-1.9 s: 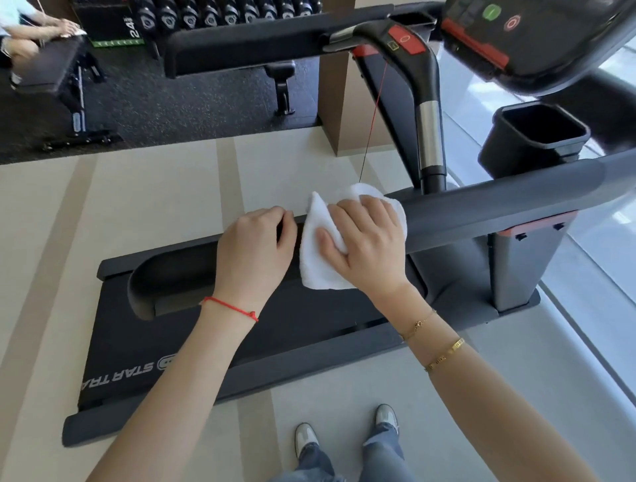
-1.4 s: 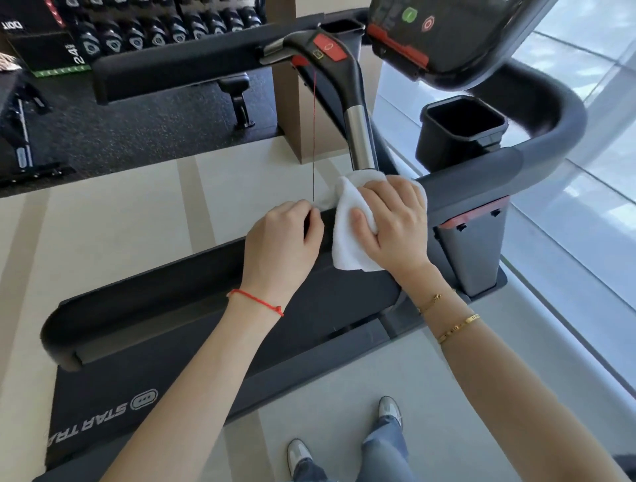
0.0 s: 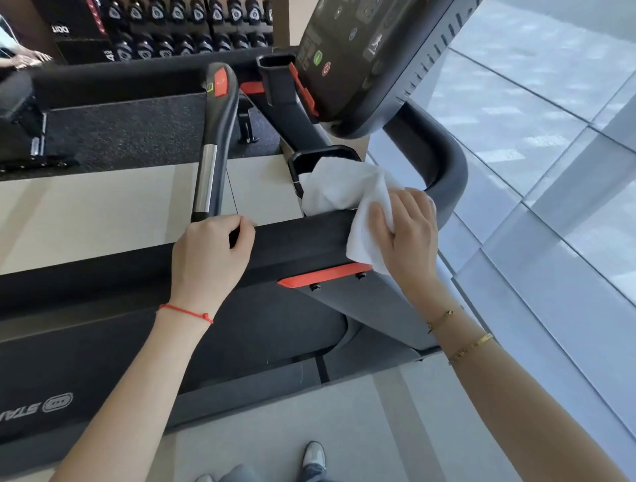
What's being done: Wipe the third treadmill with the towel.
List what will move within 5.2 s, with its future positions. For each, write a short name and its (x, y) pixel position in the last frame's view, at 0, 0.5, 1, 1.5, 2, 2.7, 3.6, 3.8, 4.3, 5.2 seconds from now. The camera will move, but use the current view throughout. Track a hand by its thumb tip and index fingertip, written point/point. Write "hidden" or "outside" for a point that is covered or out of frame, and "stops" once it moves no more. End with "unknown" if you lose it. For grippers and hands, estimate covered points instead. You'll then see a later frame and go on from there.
white towel: (358, 207) (402, 127) (366, 182) (363, 180) (358, 177) (366, 186) (359, 181) (344, 172) (341, 170) (343, 160)
left hand: (244, 215)/(249, 236) (274, 178)/(282, 182) (295, 168)/(290, 151) (296, 159)/(292, 141) (298, 161)/(302, 147) (298, 162)/(300, 146) (297, 162)/(301, 146) (298, 162)/(302, 146) (295, 160)/(291, 151) (291, 159)/(303, 152)
right hand: (388, 197)/(390, 217) (440, 94)/(441, 131) (338, 161)/(353, 156) (338, 164)/(352, 160) (332, 158)/(345, 157) (343, 170)/(360, 178) (337, 164)/(352, 166) (322, 152)/(324, 153) (311, 151)/(325, 158) (319, 165)/(322, 169)

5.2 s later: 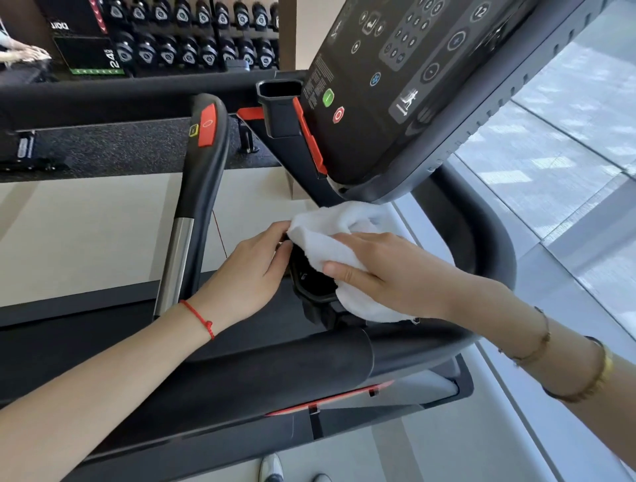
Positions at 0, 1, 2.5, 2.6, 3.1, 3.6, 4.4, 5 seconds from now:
white towel: (358, 253) (357, 259) (379, 274) (379, 275) (374, 269) (352, 250) (364, 250) (374, 267)
left hand: (289, 240)/(305, 227) (286, 244)/(298, 219) (288, 245)/(301, 219) (288, 245)/(301, 221) (290, 244)/(302, 219) (292, 246)/(296, 224) (288, 245)/(292, 234) (289, 247)/(301, 221)
right hand: (326, 264)/(329, 258) (331, 262)/(361, 207) (355, 252)/(376, 259) (356, 254)/(373, 264) (353, 251)/(366, 249) (322, 234)/(337, 231) (339, 238)/(345, 213) (347, 252)/(365, 246)

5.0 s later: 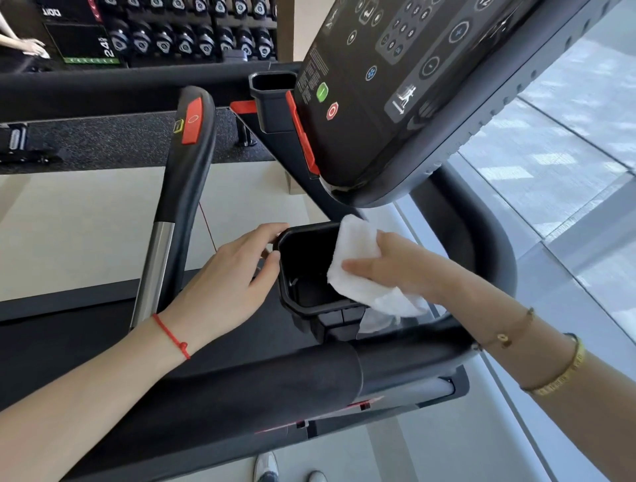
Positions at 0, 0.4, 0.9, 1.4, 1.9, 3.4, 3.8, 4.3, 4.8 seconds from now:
white towel: (370, 272) (368, 272) (377, 280) (345, 274) (325, 255) (352, 257) (352, 256) (353, 261) (348, 257)
right hand: (340, 257)/(360, 249) (335, 249)/(360, 259) (356, 261)/(378, 273) (308, 275)/(329, 282) (290, 318)/(322, 288) (360, 306)/(368, 242) (340, 256)/(353, 225) (341, 255)/(359, 265) (363, 227)/(366, 250)

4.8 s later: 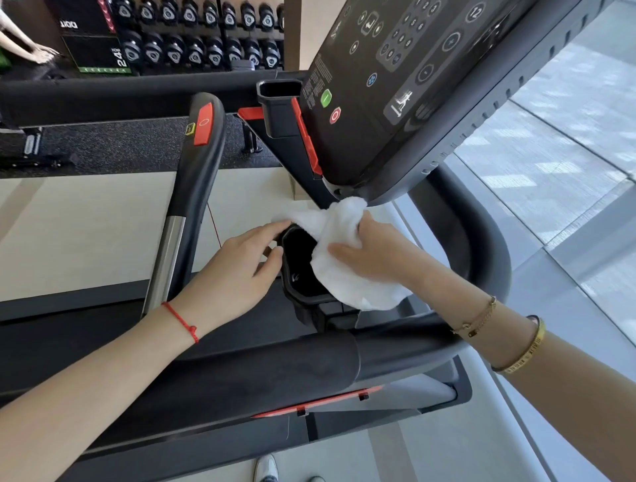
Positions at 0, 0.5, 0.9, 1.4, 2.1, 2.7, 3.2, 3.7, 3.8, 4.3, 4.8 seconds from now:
white towel: (348, 253) (329, 245) (342, 245) (355, 270) (337, 258) (331, 270) (336, 272) (333, 273) (335, 270) (373, 245) (350, 254)
left hand: (279, 245)/(293, 215) (266, 245)/(268, 243) (269, 241)/(274, 239) (278, 233)/(295, 223) (274, 234)/(289, 224) (277, 237)/(290, 224) (273, 235)/(289, 223) (274, 241)/(290, 224) (277, 243)/(290, 225) (279, 241)/(294, 225) (283, 244)/(293, 226)
right hand: (362, 225)/(365, 248) (296, 245)/(316, 237) (321, 240)/(345, 233) (339, 266)/(342, 239) (273, 269)/(315, 289) (281, 323)/(329, 302) (280, 248)/(299, 286) (276, 289)/(326, 294) (284, 300)/(343, 304) (336, 284)/(362, 236) (336, 267)/(362, 251)

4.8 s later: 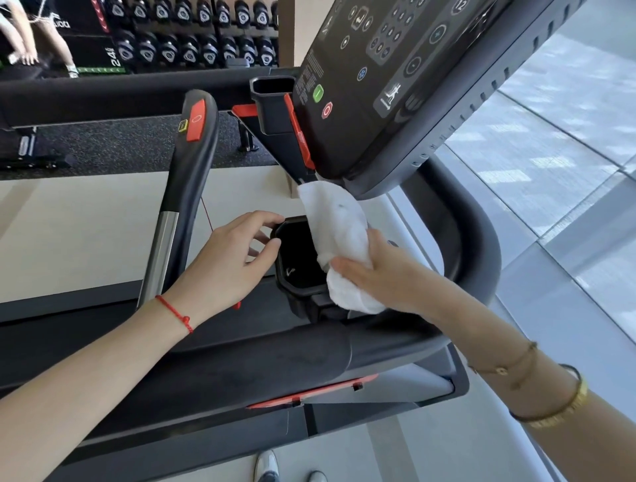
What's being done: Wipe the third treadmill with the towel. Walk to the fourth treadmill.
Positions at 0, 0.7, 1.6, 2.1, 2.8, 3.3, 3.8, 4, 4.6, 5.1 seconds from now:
white towel: (343, 246) (339, 240) (312, 256) (290, 325) (62, 421) outside outside outside hidden hidden
left hand: (276, 237)/(286, 220) (276, 236)/(288, 221) (238, 319)/(244, 283) (117, 369)/(131, 343) outside outside outside unknown
right hand: (329, 259)/(356, 244) (330, 239)/(342, 232) (288, 242)/(278, 223) (270, 295)/(256, 279) outside/(57, 350) outside outside outside unknown

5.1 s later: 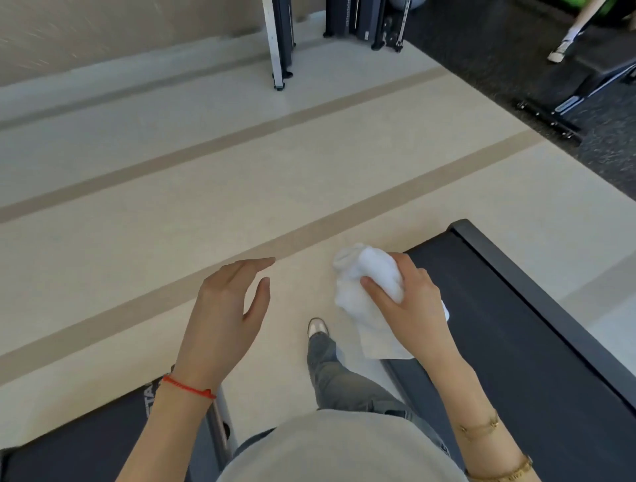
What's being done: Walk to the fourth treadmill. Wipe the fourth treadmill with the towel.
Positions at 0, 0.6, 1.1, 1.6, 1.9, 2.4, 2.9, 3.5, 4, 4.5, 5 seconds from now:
white towel: (378, 300) (389, 119) (421, 54) (487, 54) (555, 35) outside outside outside outside outside outside
left hand: (262, 284)/(271, 263) (307, 87)/(315, 82) (377, 13)/(386, 14) (466, 11)/(474, 14) outside/(548, 3) outside outside outside outside outside outside
right hand: (367, 279)/(381, 260) (386, 105)/(399, 101) (424, 45)/(435, 44) (495, 45)/(505, 52) (565, 27)/(576, 32) outside outside outside outside outside outside

